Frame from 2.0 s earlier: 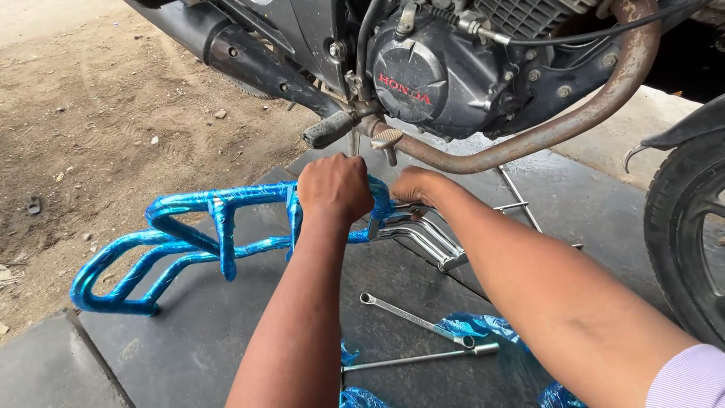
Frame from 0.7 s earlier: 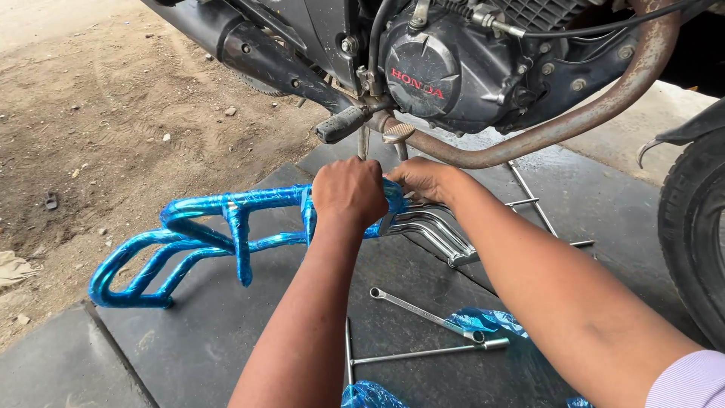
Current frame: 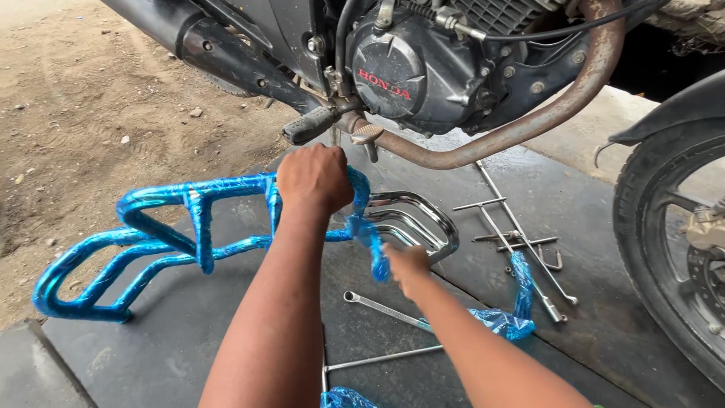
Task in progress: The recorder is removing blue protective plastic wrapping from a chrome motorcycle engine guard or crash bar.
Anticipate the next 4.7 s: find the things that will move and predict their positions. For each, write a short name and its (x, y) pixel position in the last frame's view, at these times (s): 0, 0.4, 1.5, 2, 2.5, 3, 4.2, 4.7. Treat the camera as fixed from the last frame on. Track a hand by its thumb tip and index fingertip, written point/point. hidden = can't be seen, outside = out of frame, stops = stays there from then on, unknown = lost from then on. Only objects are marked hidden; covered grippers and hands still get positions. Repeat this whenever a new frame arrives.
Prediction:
chrome crash bar with blue wrapping: (244, 232) (241, 233) (244, 228) (245, 229) (245, 227) (244, 227) (271, 357) (268, 349)
long blue plastic strip: (374, 249) (361, 320) (365, 300) (394, 261) (353, 243) (183, 353) hidden hidden
left hand: (331, 178)/(333, 175) (328, 180)/(330, 179) (330, 182)/(333, 181) (331, 177)/(335, 179) (332, 175)/(335, 177) (328, 177)/(331, 179) outside (365, 322)/(357, 321)
right hand: (381, 242)/(391, 260) (362, 348)/(365, 349) (348, 243)/(356, 229) (344, 236)/(342, 243) (347, 230)/(345, 242) (316, 282)/(317, 288) (349, 252)/(348, 238) (341, 256)/(339, 251)

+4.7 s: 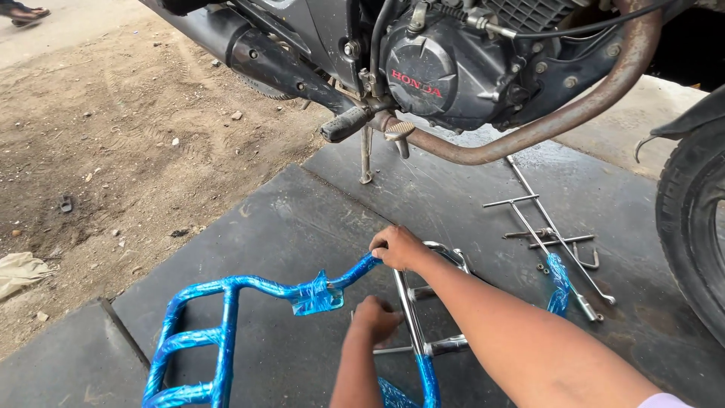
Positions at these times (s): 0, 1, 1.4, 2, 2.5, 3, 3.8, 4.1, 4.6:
chrome crash bar with blue wrapping: (306, 340) (305, 341) (305, 341) (305, 341) (312, 344) (313, 358) (318, 350) (301, 350) (304, 356)
blue plastic strip with white label: (357, 270) (353, 242) (344, 269) (352, 275) (342, 269) (350, 274) (344, 267) (344, 301) (322, 231)
left hand: (400, 318)/(392, 317) (344, 240)/(359, 241) (377, 289)/(379, 298) (353, 275)/(360, 278) (288, 275)/(295, 274) (324, 318)/(335, 314) (370, 275)/(366, 276) (353, 313)/(360, 316) (329, 255)/(313, 237)
right hand: (376, 253)/(374, 247) (372, 269)/(356, 255) (356, 246)/(367, 241) (356, 261)/(342, 257) (357, 258)/(353, 256) (357, 260)/(360, 263) (345, 266)/(367, 258) (351, 260)/(341, 240) (326, 256)/(325, 256)

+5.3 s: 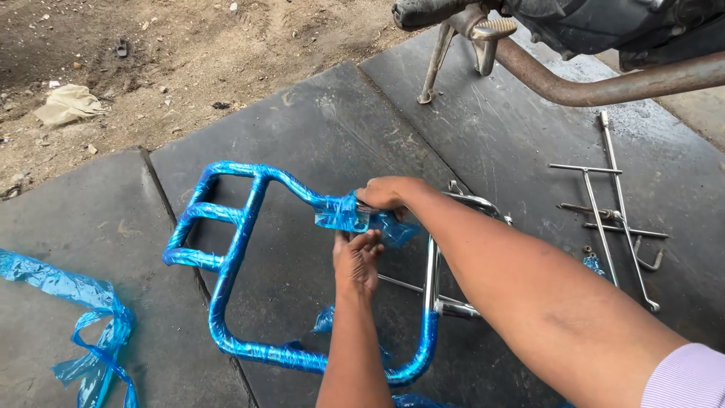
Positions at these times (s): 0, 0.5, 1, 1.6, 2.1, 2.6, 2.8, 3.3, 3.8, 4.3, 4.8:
blue plastic strip with white label: (391, 227) (353, 268) (349, 166) (309, 176) (333, 211) (290, 243) (333, 158) (292, 223) (291, 218) (334, 174) (289, 203)
left hand: (370, 234)/(343, 217) (335, 275)/(334, 274) (339, 151)/(342, 144) (299, 213)/(300, 212) (344, 246)/(323, 222) (298, 211)/(296, 214) (337, 163)/(324, 123) (349, 252)/(323, 234) (325, 228)/(317, 227) (289, 145)/(285, 135) (323, 217)/(299, 205)
right hand: (360, 194)/(377, 210) (360, 184)/(369, 190) (337, 201)/(327, 185) (342, 191)/(341, 171) (351, 195)/(367, 225) (344, 188)/(336, 173) (331, 194)/(330, 180) (373, 179)/(398, 142) (370, 176)/(371, 160) (346, 162)/(340, 151) (335, 192)/(347, 203)

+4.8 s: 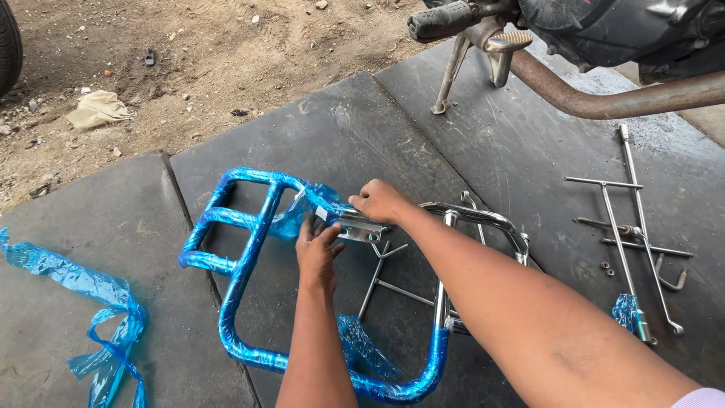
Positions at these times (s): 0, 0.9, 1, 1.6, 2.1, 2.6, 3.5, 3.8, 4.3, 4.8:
blue plastic strip with white label: (304, 210) (331, 198) (324, 197) (331, 209) (354, 128) (364, 217) (369, 208) (333, 271) (268, 316) (256, 296)
left hand: (337, 225)/(313, 212) (304, 224)/(320, 228) (304, 212)/(322, 214) (304, 210)/(310, 220) (284, 217)/(298, 224) (331, 211)/(304, 213) (367, 215)/(372, 226) (243, 161)/(245, 160) (337, 249)/(316, 231) (222, 273)/(217, 268)
right hand: (350, 200)/(361, 211) (352, 189)/(347, 175) (348, 189)/(341, 179) (345, 176)/(351, 191) (427, 52)/(400, 24) (394, 177)/(402, 141) (329, 227)/(340, 224) (339, 211)/(340, 207) (352, 207)/(341, 195) (364, 195)/(355, 186)

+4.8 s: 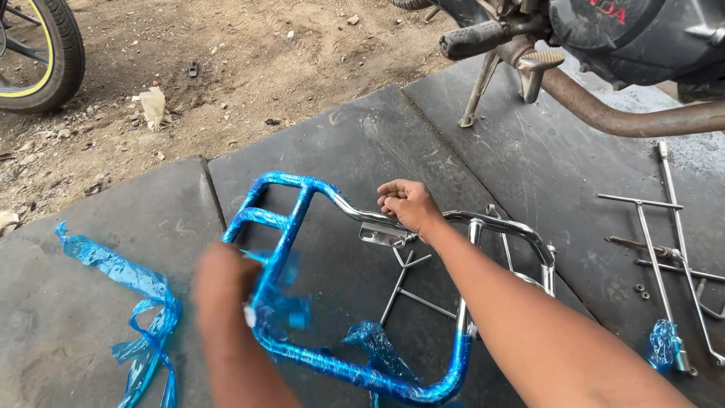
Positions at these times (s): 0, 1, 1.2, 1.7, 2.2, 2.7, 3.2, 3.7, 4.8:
chrome crash bar with blue wrapping: (368, 283) (357, 283) (359, 290) (359, 290) (359, 290) (366, 274) (356, 262) (356, 266) (345, 268)
blue plastic strip with white label: (278, 297) (220, 282) stops
crumpled blue plastic strip: (379, 349) (407, 268) (375, 238) (270, 229) (385, 186) (406, 180) stops
left hand: (249, 273)/(244, 268) (385, 279)/(382, 281) (313, 195)/(309, 198) (137, 226)/(129, 222) (299, 226)/(300, 225) (318, 195)/(299, 200) (344, 204)/(346, 209) (331, 206)/(344, 208) (319, 193)/(332, 202)
right hand: (387, 203)/(379, 194) (390, 195)/(385, 193) (364, 218)/(352, 219) (360, 224)/(348, 213) (385, 185)/(399, 151) (371, 226)/(374, 225) (348, 191)/(346, 180) (348, 193)/(353, 198) (345, 177)/(347, 182)

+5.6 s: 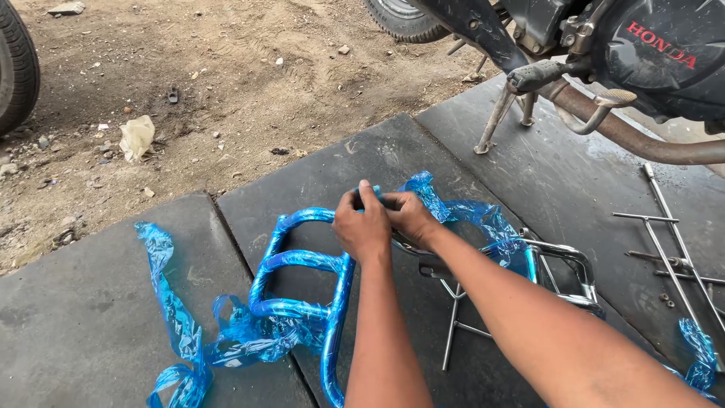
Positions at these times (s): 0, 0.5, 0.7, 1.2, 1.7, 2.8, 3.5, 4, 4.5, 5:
chrome crash bar with blue wrapping: (413, 306) (416, 298) (421, 299) (428, 300) (433, 298) (452, 310) stops
long blue plastic strip: (185, 334) (185, 334) (185, 334) (185, 334) (185, 334) (276, 326) (261, 401) (505, 90) hidden hidden
blue plastic strip with white label: (261, 334) (261, 334) (261, 334) (261, 334) (261, 334) (261, 334) (303, 381) (524, 90) hidden hidden
crumpled blue plastic strip: (459, 212) (459, 212) (459, 212) (459, 212) (459, 212) (459, 212) (459, 212) (471, 194) (574, 181) (574, 181)
left hand: (364, 182)/(365, 192) (362, 198)/(369, 213) (386, 209)/(389, 231) (371, 217)/(382, 210) (392, 247)/(391, 256) (433, 279)/(425, 282) (459, 322)/(447, 322) (472, 312)/(451, 315) (466, 364)/(450, 355) (396, 150)/(373, 142)
right hand: (373, 209)/(370, 210) (361, 201)/(372, 227) (367, 196)/(379, 222) (373, 215)/(369, 197) (375, 222)/(370, 207) (280, 309)/(259, 284) (264, 351)/(242, 343) (459, 214)/(487, 173) (461, 197)/(460, 192) (454, 193)/(446, 193)

